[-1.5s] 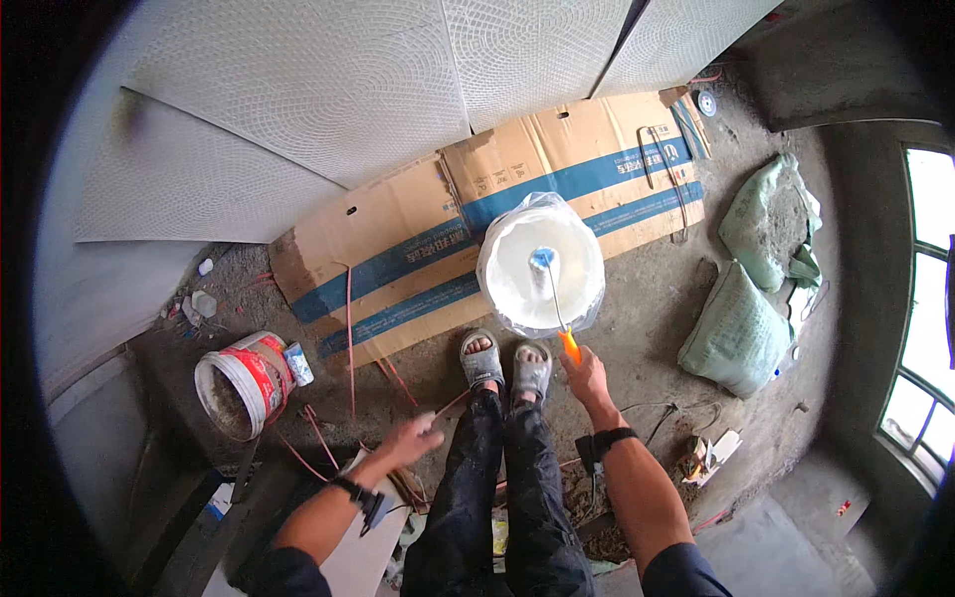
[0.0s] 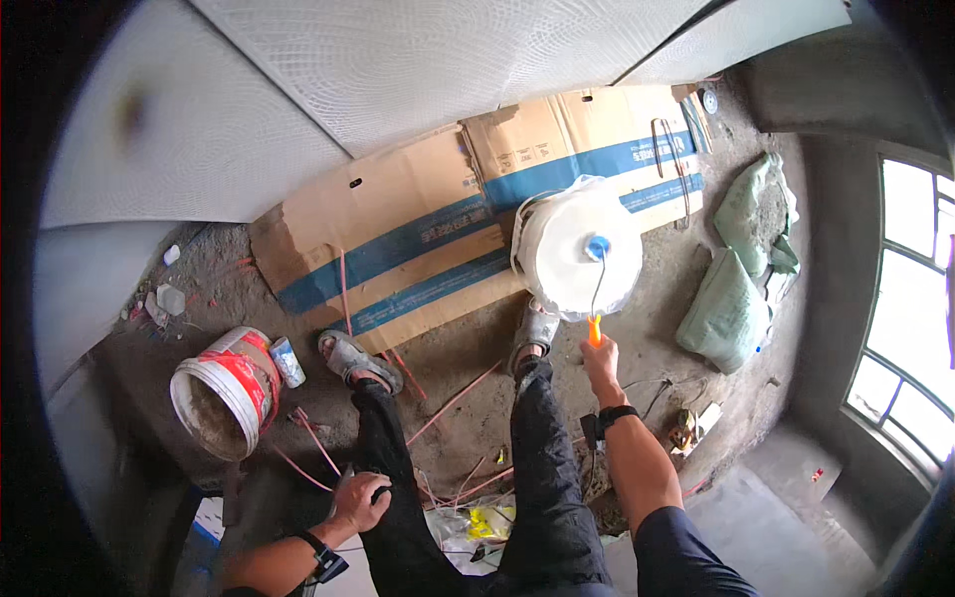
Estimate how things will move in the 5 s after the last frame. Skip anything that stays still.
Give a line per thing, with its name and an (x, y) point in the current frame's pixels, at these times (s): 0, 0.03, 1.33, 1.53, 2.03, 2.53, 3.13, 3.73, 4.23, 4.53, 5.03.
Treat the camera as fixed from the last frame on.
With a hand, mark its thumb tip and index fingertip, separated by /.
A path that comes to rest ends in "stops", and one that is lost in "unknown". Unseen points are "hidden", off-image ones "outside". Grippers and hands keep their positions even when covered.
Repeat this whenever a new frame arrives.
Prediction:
paint roller with orange handle: (600, 281) (598, 278) (599, 278) (601, 278) (596, 275) (598, 277) (596, 278) (565, 289) (587, 287) (451, 277) (130, 177)
left hand: (390, 495)/(389, 486) (393, 494)/(391, 486) (419, 491)/(414, 485) (419, 492)/(414, 486) (420, 491)/(414, 485) (419, 491)/(415, 484) (419, 491)/(415, 485) (409, 490)/(405, 482) (393, 479)/(390, 470) (348, 462)/(346, 449) (285, 461)/(283, 456)
right hand: (585, 340)/(591, 345) (584, 340)/(590, 344) (594, 337)/(599, 342) (596, 337)/(600, 342) (596, 336)/(602, 339) (597, 338)/(603, 340) (599, 335)/(605, 337) (591, 343)/(599, 342) (603, 351)/(609, 354) (503, 400)/(517, 382) (167, 317)/(178, 286)

